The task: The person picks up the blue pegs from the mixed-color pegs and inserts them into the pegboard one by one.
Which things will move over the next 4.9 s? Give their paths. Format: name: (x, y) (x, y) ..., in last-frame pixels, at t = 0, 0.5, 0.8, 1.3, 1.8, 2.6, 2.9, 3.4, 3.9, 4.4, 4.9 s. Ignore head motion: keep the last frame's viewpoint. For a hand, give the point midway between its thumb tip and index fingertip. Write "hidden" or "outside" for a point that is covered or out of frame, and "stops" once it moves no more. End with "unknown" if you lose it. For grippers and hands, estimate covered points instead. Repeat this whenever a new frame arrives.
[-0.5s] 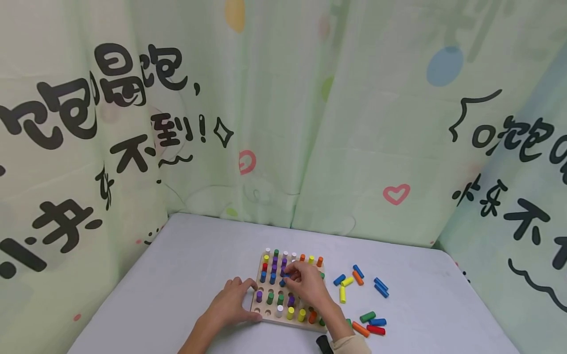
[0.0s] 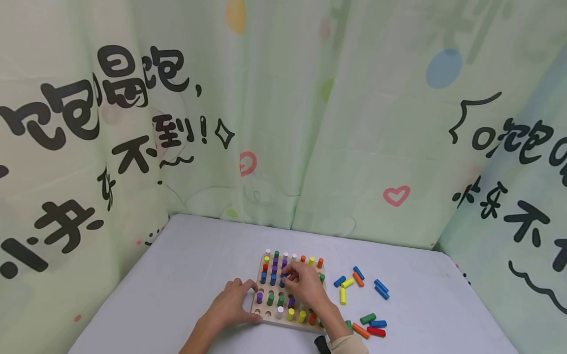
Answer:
right hand: (290, 275) (291, 276) (292, 275) (303, 277) (320, 276) (344, 273) (347, 275) (348, 276) (347, 277) stops

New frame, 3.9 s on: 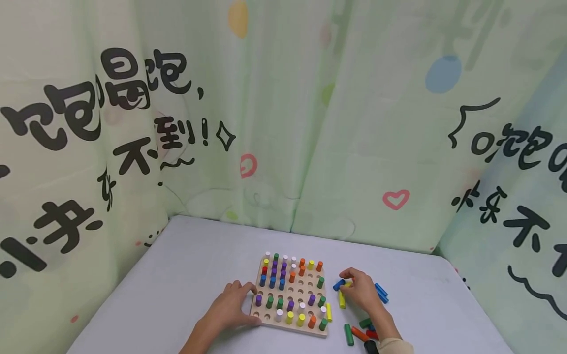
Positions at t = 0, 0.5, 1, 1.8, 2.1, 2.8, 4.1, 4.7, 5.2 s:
blue cylindrical peg: (338, 285) (336, 284) (333, 283) (335, 282) (337, 282) (337, 281) (332, 280) (325, 279) (319, 278)
right hand: (346, 280) (345, 280) (343, 282) (344, 282) (345, 281) (346, 281) (341, 281) (334, 280) (327, 279)

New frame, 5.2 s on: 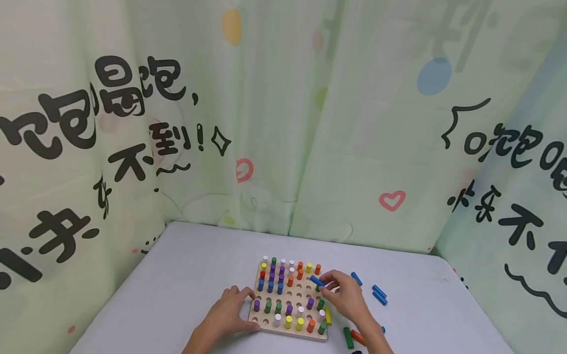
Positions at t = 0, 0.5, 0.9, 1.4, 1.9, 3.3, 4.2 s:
blue cylindrical peg: (317, 281) (312, 282) (309, 283) (306, 284) (302, 285) (289, 290) (289, 290)
right hand: (326, 282) (320, 283) (317, 284) (314, 284) (311, 285) (300, 284) (304, 290)

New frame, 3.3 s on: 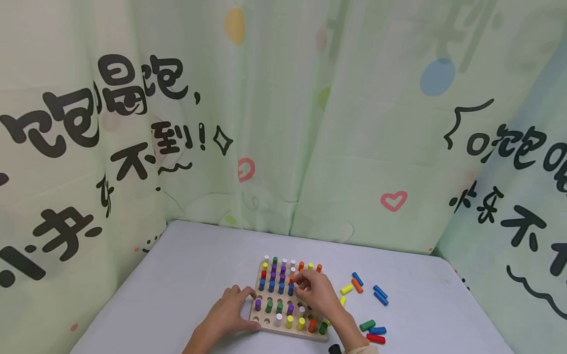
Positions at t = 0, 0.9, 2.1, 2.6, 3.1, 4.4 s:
right hand: (301, 284) (305, 290) (325, 301) (336, 303) (347, 306) (380, 318)

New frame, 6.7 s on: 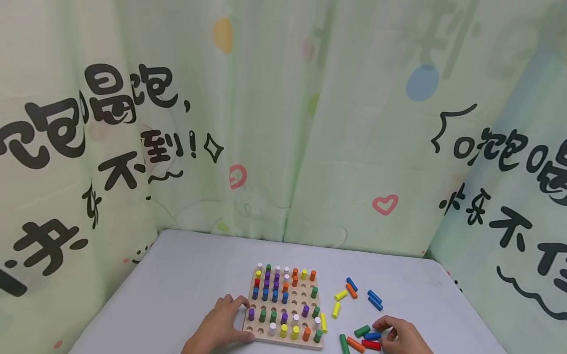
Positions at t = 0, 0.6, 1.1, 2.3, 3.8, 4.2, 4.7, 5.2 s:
blue cylindrical peg: (372, 335) (372, 334) (373, 332) (353, 317) (319, 294) (311, 291) (306, 291) (304, 292)
right hand: (382, 333) (382, 334) (382, 332) (362, 317) (331, 295) (322, 294) (317, 293) (314, 293)

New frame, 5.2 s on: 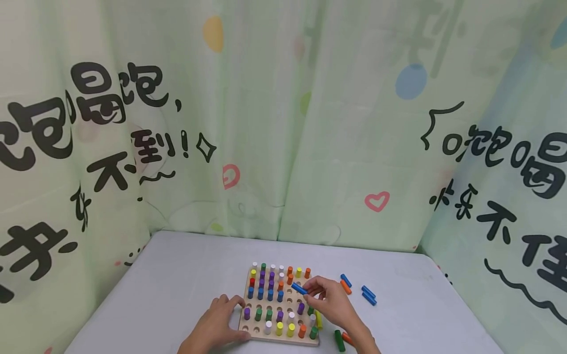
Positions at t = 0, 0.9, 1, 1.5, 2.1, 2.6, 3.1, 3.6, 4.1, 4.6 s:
blue cylindrical peg: (299, 289) (295, 291) (294, 292) (293, 296) stops
right hand: (310, 291) (306, 289) (306, 289) (301, 292) (303, 289) (323, 288) (342, 295) (351, 299) (356, 302) (366, 305)

